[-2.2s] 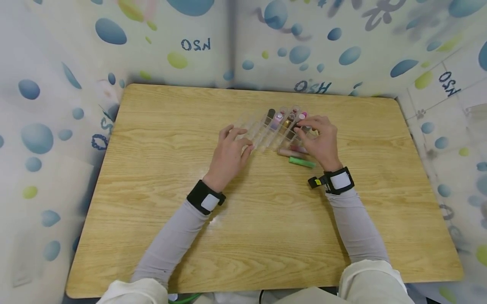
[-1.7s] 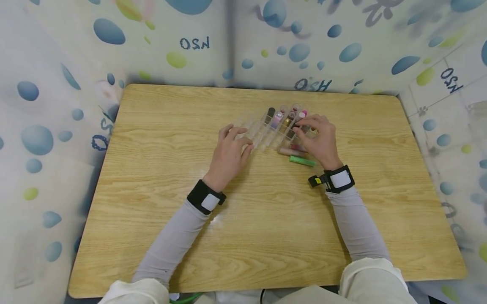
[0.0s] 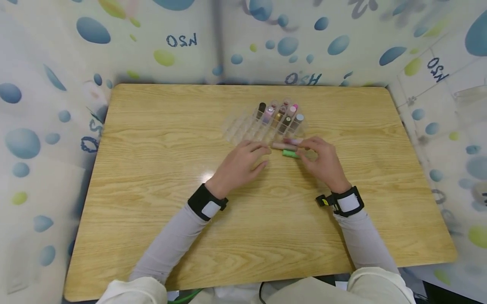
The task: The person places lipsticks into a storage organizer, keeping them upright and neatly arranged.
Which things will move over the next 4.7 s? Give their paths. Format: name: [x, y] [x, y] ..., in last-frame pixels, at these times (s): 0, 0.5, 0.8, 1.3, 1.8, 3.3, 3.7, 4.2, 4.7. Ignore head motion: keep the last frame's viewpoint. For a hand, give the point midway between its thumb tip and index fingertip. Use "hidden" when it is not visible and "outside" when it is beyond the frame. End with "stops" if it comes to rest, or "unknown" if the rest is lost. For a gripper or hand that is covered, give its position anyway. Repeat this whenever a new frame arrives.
green lipstick tube: [294, 155] [295, 155] [294, 156] [283, 158] [272, 158] [265, 147] [262, 147] [269, 142] [285, 129]
left hand: [265, 157] [264, 160] [264, 160] [265, 159] [264, 160] [259, 153] [258, 154] [250, 142] [241, 136]
right hand: [294, 150] [295, 156] [295, 157] [284, 158] [274, 159] [259, 146] [258, 146] [266, 139] [285, 123]

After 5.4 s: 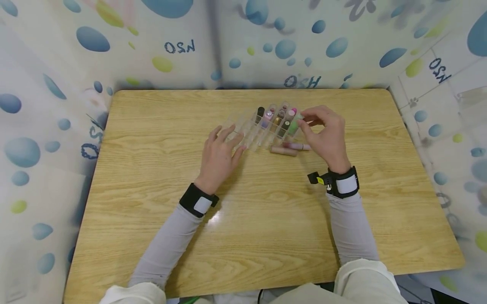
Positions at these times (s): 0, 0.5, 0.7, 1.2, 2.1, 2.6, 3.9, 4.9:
green lipstick tube: [295, 124] [297, 124] [296, 126] [293, 129] stops
left hand: [239, 140] [240, 140] [240, 140] [240, 140] [240, 140] [240, 140] [245, 145] [253, 159]
right hand: [295, 118] [298, 117] [298, 119] [295, 124] [293, 128] [293, 129] [283, 152] [281, 156]

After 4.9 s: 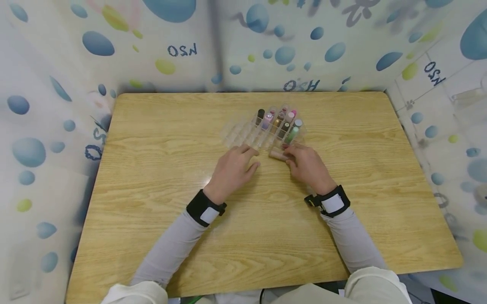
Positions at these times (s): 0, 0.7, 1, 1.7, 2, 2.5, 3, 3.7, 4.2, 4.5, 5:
beige lipstick tube: [281, 156] [266, 160] [265, 160] [265, 155] [265, 152] [265, 151] [263, 151] [263, 147] [259, 139] [256, 134] [252, 125]
left hand: [254, 159] [257, 161] [257, 161] [255, 158] [255, 157] [257, 157] [257, 157] [241, 144] stops
right hand: [281, 157] [266, 162] [265, 161] [262, 154] [265, 149] [267, 148] [264, 147] [261, 141] [258, 132] [254, 128] [250, 118]

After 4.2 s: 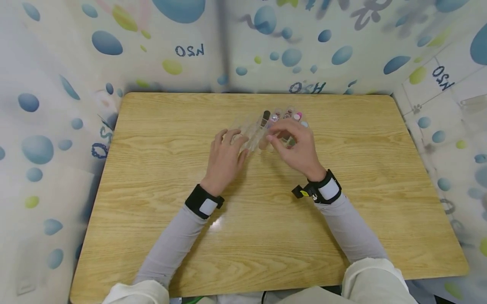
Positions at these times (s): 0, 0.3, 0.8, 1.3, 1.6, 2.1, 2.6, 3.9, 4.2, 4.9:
beige lipstick tube: [266, 140] [262, 136] [258, 126] [257, 117] [256, 112] [254, 112] [253, 114] [254, 120] stops
right hand: [265, 134] [261, 129] [257, 119] [255, 109] [255, 105] [252, 104] [250, 106] [250, 116] stops

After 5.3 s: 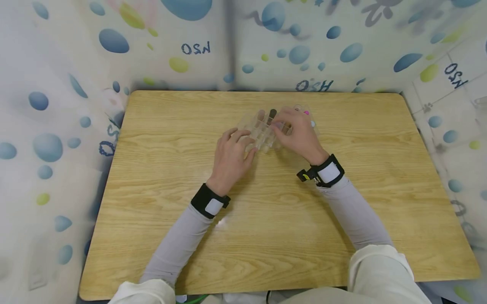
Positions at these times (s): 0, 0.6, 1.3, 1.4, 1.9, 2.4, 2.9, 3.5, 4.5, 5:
pale pink lip gloss with dark pink tip: [300, 148] [300, 148] [308, 149] [308, 149] [309, 151] [309, 153] [299, 156] [285, 160] [277, 153] [278, 150]
left hand: [251, 145] [259, 149] [270, 161] [271, 162] [271, 162] [271, 163] [272, 160] [271, 161] [264, 154] [264, 153]
right hand: [268, 125] [302, 139] [312, 147] [311, 149] [310, 152] [309, 154] [300, 157] [284, 160] [276, 154] [279, 149]

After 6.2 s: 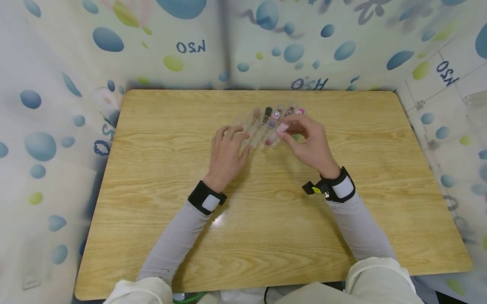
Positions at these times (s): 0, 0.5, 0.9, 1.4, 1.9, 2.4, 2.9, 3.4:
pale pink lip gloss with dark pink tip: [277, 133] [273, 125] [270, 116] [268, 111] [267, 111] [264, 113] [264, 115] [263, 119]
right hand: [277, 129] [272, 119] [268, 110] [265, 102] [264, 101] [262, 105] [261, 110] [261, 113]

